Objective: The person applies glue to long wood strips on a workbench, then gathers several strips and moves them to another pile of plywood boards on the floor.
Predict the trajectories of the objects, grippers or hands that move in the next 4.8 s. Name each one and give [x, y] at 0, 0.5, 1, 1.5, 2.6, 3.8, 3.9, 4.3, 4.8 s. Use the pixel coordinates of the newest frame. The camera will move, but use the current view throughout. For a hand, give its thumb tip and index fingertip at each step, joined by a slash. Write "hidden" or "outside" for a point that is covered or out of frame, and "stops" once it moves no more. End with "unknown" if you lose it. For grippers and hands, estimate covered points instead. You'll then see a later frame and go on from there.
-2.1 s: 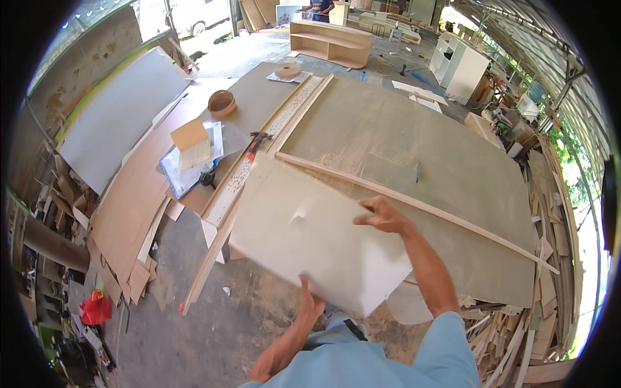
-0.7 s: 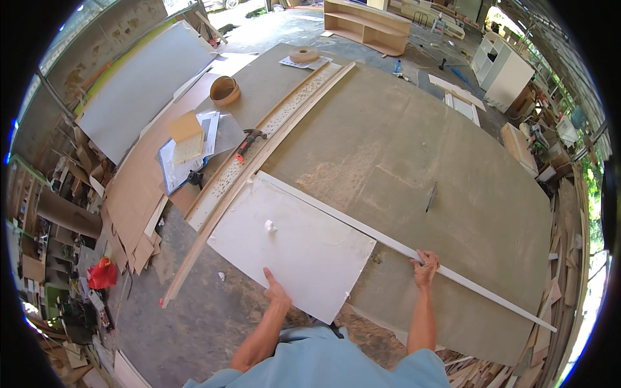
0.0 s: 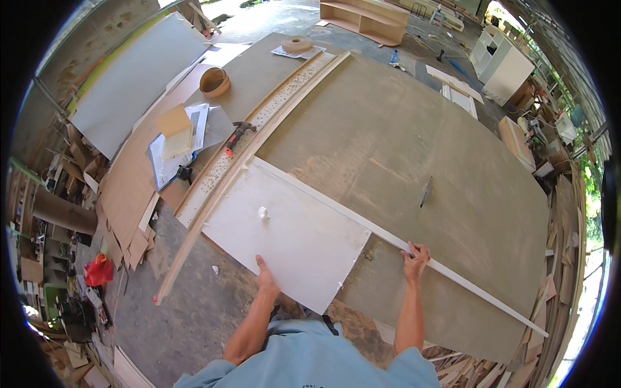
white rectangular panel: [286, 236] [290, 229] [291, 229] [296, 220] [319, 199] [325, 192] [326, 192] [316, 205] [305, 213]
long white-faced wood strip: [408, 247] [403, 245] [381, 234] [384, 229] [403, 207] [416, 207] [418, 207] [495, 252] [495, 252]
short white-faced wood strip: hidden hidden hidden hidden hidden hidden hidden [351, 170] [330, 163]
left hand: [259, 255]/[273, 258] [306, 211]/[306, 204] [327, 204]/[329, 201] [329, 193]/[329, 192] [344, 163]/[343, 162] [348, 155]/[346, 154] [348, 155]/[346, 153] [340, 167]/[339, 165] [330, 169]/[332, 164]
right hand: [402, 254]/[409, 244] [317, 286]/[334, 270] [250, 274]/[266, 262] [254, 267]/[269, 254] [271, 238]/[286, 221] [276, 225]/[292, 208] [276, 225]/[292, 208] [268, 240]/[284, 224] [268, 249]/[283, 238]

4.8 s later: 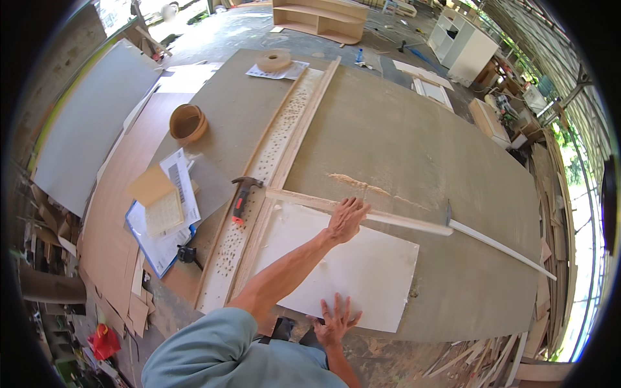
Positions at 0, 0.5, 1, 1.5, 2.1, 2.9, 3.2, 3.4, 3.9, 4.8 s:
long white-faced wood strip: [506, 249] [506, 249] [506, 249] [504, 254] [443, 260] [418, 240] [412, 241] [410, 238] [411, 232] [410, 239]
short white-faced wood strip: [359, 211] [219, 169] [230, 191] stops
left hand: [356, 217]/[359, 211] [210, 194]/[206, 187] [224, 244]/[212, 232] [299, 286]/[302, 279] [368, 260]/[380, 241] [327, 212]/[324, 207] [360, 222]/[355, 217] [361, 220]/[355, 217] [328, 207]/[318, 200] [364, 221]/[363, 217]
right hand: [307, 316]/[321, 301] [310, 315]/[324, 301] [460, 263]/[466, 257] [473, 250]/[476, 240] [379, 265]/[387, 250] [330, 328]/[347, 312] [314, 326]/[331, 306] [313, 322]/[330, 303] [314, 318]/[330, 300] [309, 319]/[324, 301]

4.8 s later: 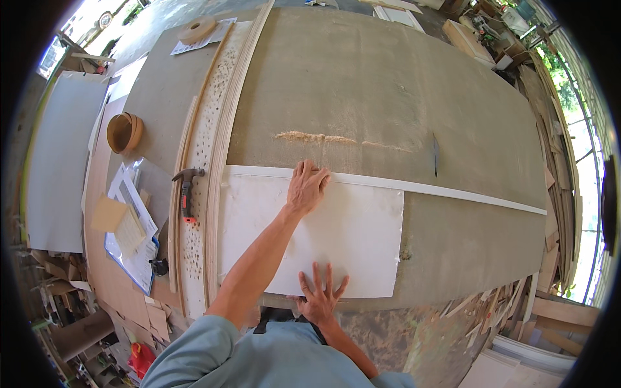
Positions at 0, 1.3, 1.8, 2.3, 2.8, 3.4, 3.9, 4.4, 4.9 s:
white rectangular panel: [310, 237] [315, 209] [317, 201] [313, 235] [310, 238] stops
long white-faced wood strip: [390, 184] [397, 160] [497, 178] [497, 178] [497, 178] [497, 178] [498, 179] [479, 207] [390, 187]
short white-faced wood strip: hidden hidden [343, 140] [338, 177] [273, 188] [165, 209] stops
left hand: [328, 177]/[326, 172] [328, 147]/[327, 145] [324, 141]/[325, 138] [324, 178]/[325, 173] [280, 188]/[282, 180] [176, 217]/[162, 210] [221, 257]/[211, 245] [367, 256]/[382, 236] [291, 180]/[303, 166]
right hand: [290, 295]/[301, 274] [291, 272]/[297, 249] [289, 264]/[296, 241] [290, 293]/[297, 274] [300, 297]/[307, 276] [369, 270]/[370, 262] [461, 178]/[465, 165] [438, 217]/[441, 200] [328, 224]/[333, 207]

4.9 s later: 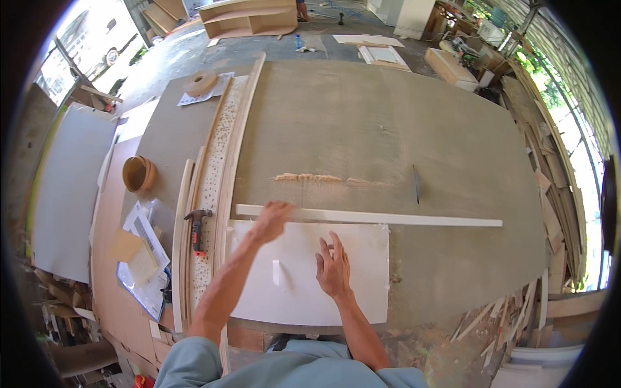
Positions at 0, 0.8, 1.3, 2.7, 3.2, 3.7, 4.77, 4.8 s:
white rectangular panel: [309, 273] [308, 272] [310, 274] [311, 249] [313, 239] [314, 254] [308, 270] [316, 254]
long white-faced wood strip: [371, 218] [359, 220] [361, 221] [360, 198] [367, 191] [457, 193] stops
short white-faced wood strip: hidden hidden hidden hidden hidden [333, 201] [176, 240] [173, 244]
left hand: [288, 221]/[297, 208] [282, 219]/[286, 205] [318, 220]/[318, 219] [317, 195]/[316, 194] [316, 187]/[314, 186] [315, 204]/[314, 199] [179, 250]/[177, 244] [177, 252]/[174, 247]
right hand: [322, 256]/[325, 241] [309, 327]/[320, 306] [296, 327]/[303, 306] [296, 306]/[301, 284] [294, 298]/[300, 279] [295, 312]/[301, 293] [302, 324]/[309, 306] [302, 324]/[308, 306]

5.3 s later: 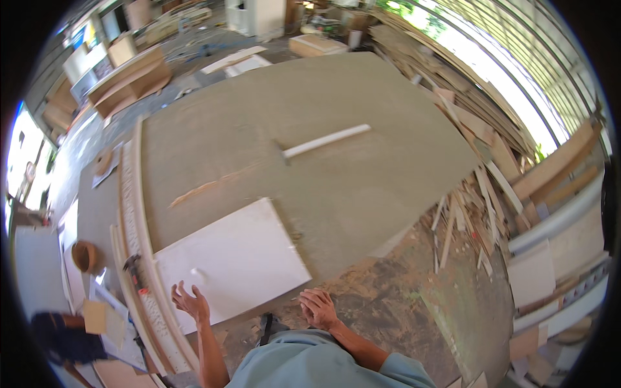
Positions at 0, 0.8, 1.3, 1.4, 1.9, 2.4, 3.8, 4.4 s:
long pale wood strip: hidden [444, 235] [444, 235] [444, 235] [431, 221] [415, 146] [347, 173] [290, 176]
left hand: [193, 289]/[181, 282] [384, 227]/[386, 224] [446, 200]/[444, 198] [440, 193]/[438, 190] [419, 187]/[416, 185] [384, 180]/[377, 177] [411, 232]/[401, 230] [382, 351]/[380, 356]
right hand: [305, 305]/[303, 299] [408, 300]/[407, 300] [447, 253]/[447, 254] [450, 242]/[451, 243] [442, 221]/[447, 213] [456, 212]/[458, 214] [435, 154]/[437, 147] [392, 141]/[391, 133]

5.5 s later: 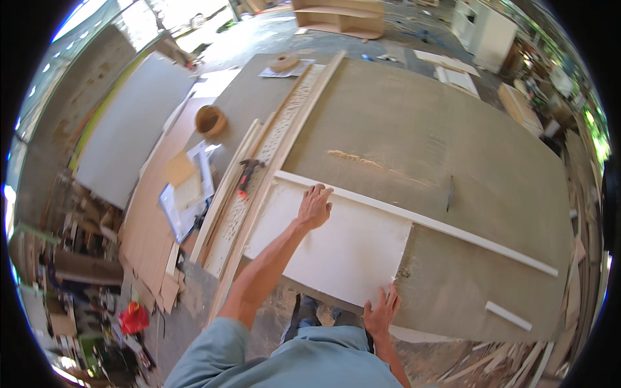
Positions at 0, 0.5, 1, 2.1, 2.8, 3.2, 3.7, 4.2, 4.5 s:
white rectangular panel: [330, 241] [326, 239] [327, 239] [331, 228] [339, 215] [343, 209] [332, 235] stops
long pale wood strip: [419, 219] [416, 215] [411, 218] [404, 203] [409, 191] [416, 187] [364, 199] [313, 188] [244, 165]
left hand: [328, 204]/[329, 191] [341, 196]/[346, 191] [337, 197]/[346, 193] [350, 187]/[349, 186] [353, 174]/[352, 174] [353, 169]/[353, 168] [347, 193]/[348, 191] [296, 194]/[300, 191] [216, 192]/[217, 189]
right hand: [368, 303]/[380, 289] [361, 308]/[377, 296] [320, 294]/[342, 280] [300, 280]/[309, 261] [306, 268]/[314, 248] [306, 259]/[316, 238] [298, 286]/[308, 268] [300, 285]/[312, 269] [304, 284]/[315, 268]

